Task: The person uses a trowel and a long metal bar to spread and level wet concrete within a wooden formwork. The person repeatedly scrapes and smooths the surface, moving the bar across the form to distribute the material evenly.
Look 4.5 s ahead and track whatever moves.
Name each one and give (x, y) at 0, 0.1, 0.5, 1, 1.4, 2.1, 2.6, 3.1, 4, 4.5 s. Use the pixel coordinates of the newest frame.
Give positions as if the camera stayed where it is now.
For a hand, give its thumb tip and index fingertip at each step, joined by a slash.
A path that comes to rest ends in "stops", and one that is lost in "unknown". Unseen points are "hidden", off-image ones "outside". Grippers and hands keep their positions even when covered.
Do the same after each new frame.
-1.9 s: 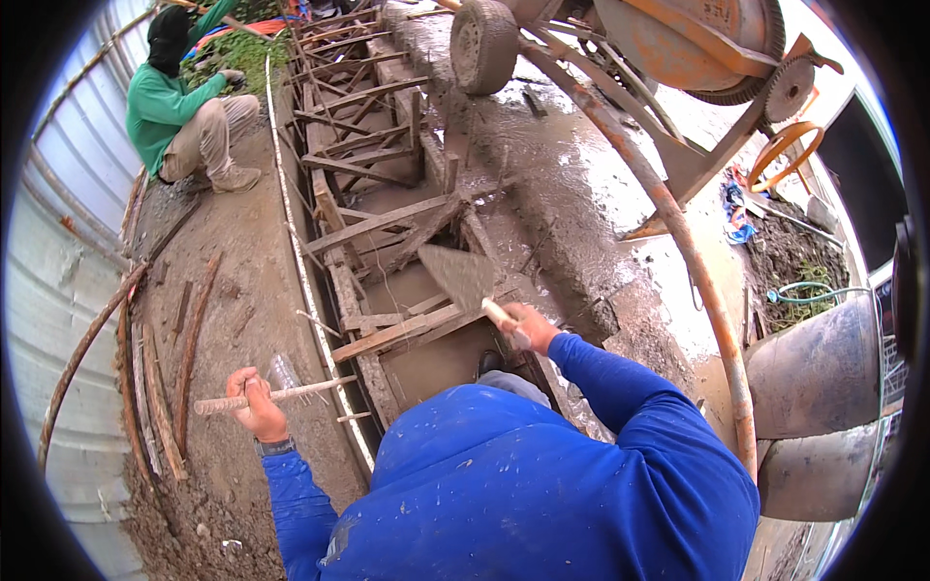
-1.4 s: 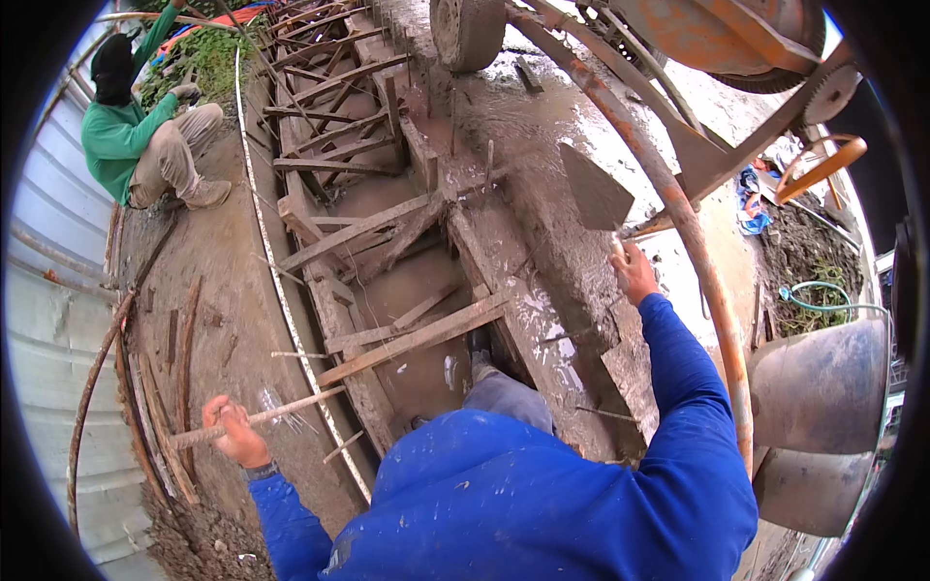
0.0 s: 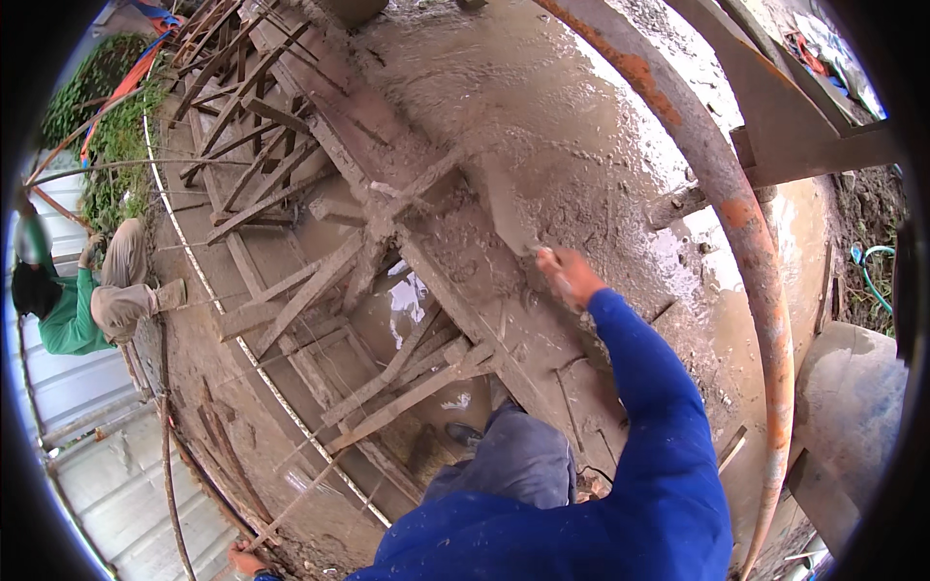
pointed trowel with wooden handle: (511, 221) (479, 212) (494, 212) (512, 163) (468, 159) (507, 197) (501, 237) (532, 269) (581, 237) (577, 250)
right hand: (545, 265)/(552, 269) (505, 238)/(511, 248) (521, 240)/(528, 252) (532, 186)/(530, 198) (499, 185)/(501, 196) (535, 218)/(535, 226) (539, 255)/(548, 269) (578, 276)/(587, 282) (627, 265)/(633, 260) (609, 286)/(615, 269)

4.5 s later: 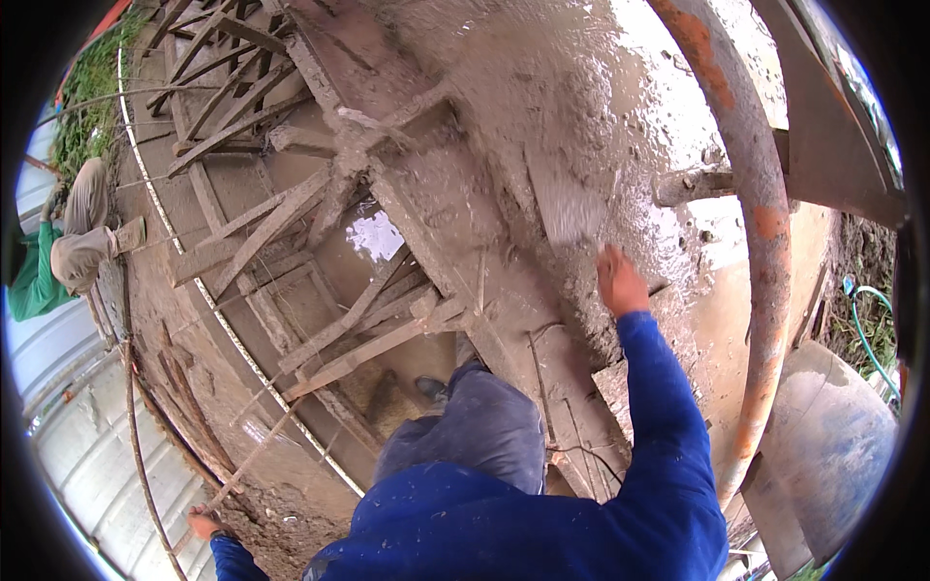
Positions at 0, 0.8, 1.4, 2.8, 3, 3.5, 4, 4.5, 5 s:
pointed trowel with wooden handle: (573, 215) (578, 139) (586, 75) (234, 327) (237, 345) (252, 350) (240, 348) (405, 256) (470, 230)
long ribbed metal bar: (250, 460) (251, 456) (255, 459) (243, 536) (249, 545) (248, 548) (235, 508) (237, 473) (237, 472)
left hand: (188, 508)/(188, 502) (188, 507)/(190, 501) (188, 514)/(190, 508) (236, 529)/(230, 527) (242, 535)/(236, 535) (245, 542)/(240, 542) (220, 518)/(213, 515) (195, 499)/(191, 494) (192, 505)/(192, 501)
right hand: (602, 261)/(611, 243) (603, 178)/(614, 174) (612, 113)/(625, 107) (258, 343)/(255, 314) (245, 345)/(248, 330) (274, 362)/(269, 348) (267, 357)/(258, 338) (456, 384)/(452, 336) (461, 299)/(478, 279)

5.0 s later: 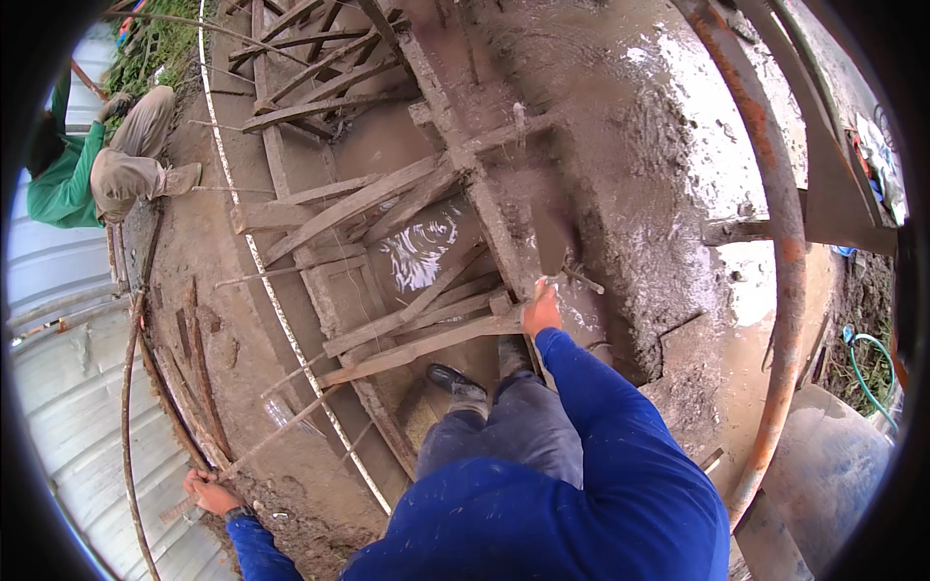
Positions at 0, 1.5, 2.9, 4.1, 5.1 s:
pointed trowel with wooden handle: (549, 244) (550, 220) (551, 217) (538, 210) (543, 205)
long ribbed metal bar: (256, 449) (275, 449) (270, 450) (265, 449) (256, 456)
left hand: (193, 476)/(193, 471) (189, 495)/(192, 490) (190, 494)/(192, 490) (189, 489)/(191, 485) (195, 487)/(193, 483)
right hand: (531, 305)/(548, 290) (546, 246)/(554, 245) (555, 248)/(561, 241) (550, 246)/(557, 238) (566, 241)/(572, 237)

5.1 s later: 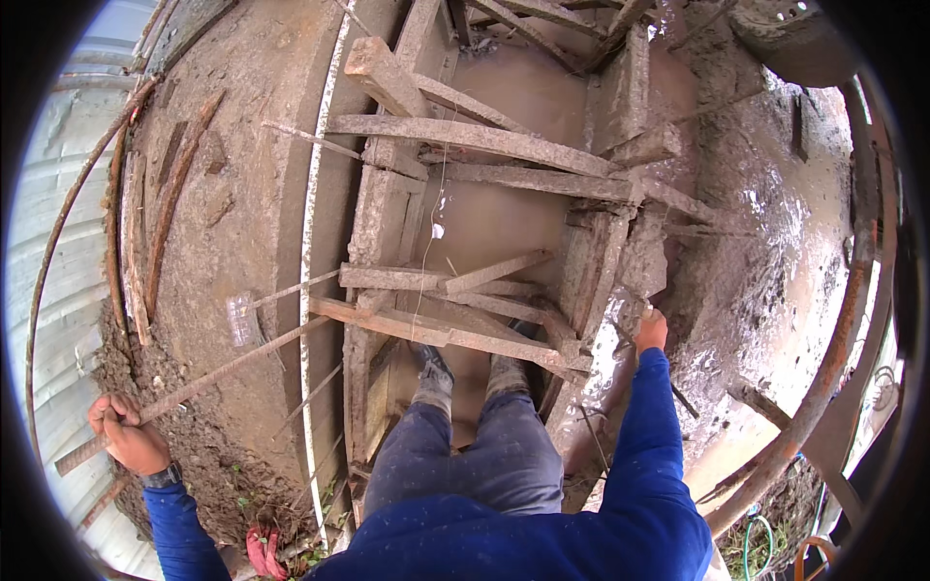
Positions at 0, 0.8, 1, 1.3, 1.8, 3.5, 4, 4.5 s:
pointed trowel with wooden handle: (642, 270) (637, 271) (635, 275) (612, 276) (453, 246) (503, 342) (554, 368) (568, 393)
long ribbed metal bar: (201, 383) (187, 386) (172, 395) (145, 412) (134, 387) hidden hidden hidden
left hand: (106, 402)/(104, 397) (112, 393)/(108, 388) (115, 391)/(109, 385) (120, 392)/(114, 389) (136, 382)/(131, 384) unknown
right hand: (640, 316)/(645, 316) (627, 331)/(634, 329) (631, 344)/(639, 343) (610, 353)/(619, 350) (480, 323)/(484, 320) (517, 391)/(530, 365) (570, 416)/(582, 392) (565, 435)/(581, 417)

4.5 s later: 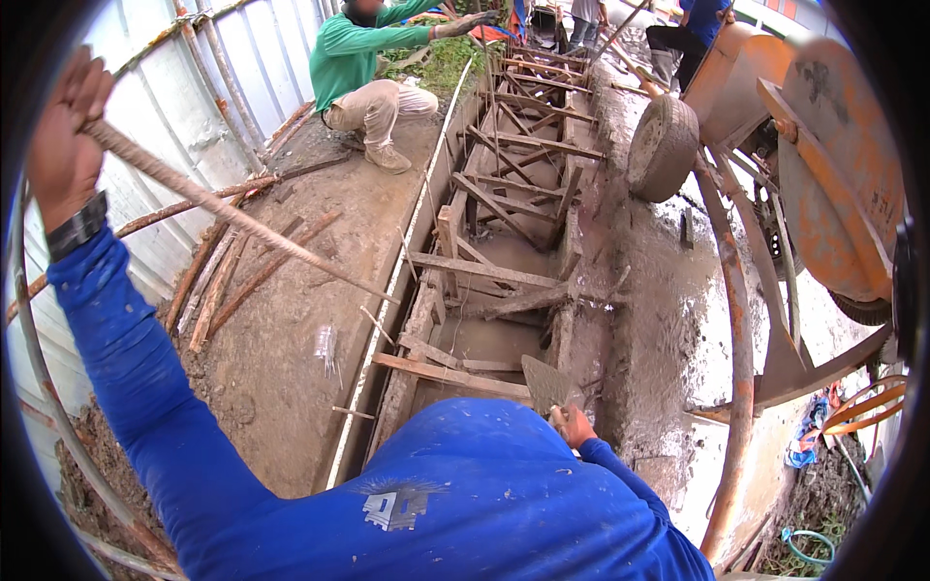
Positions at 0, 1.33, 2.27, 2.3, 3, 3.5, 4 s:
pointed trowel with wooden handle: (549, 389) (510, 395) (492, 402) stops
right hand: (554, 421)/(563, 414) (519, 420)/(533, 425) (500, 437)/(503, 422) (500, 436)/(503, 421) (501, 431)/(503, 422) stops

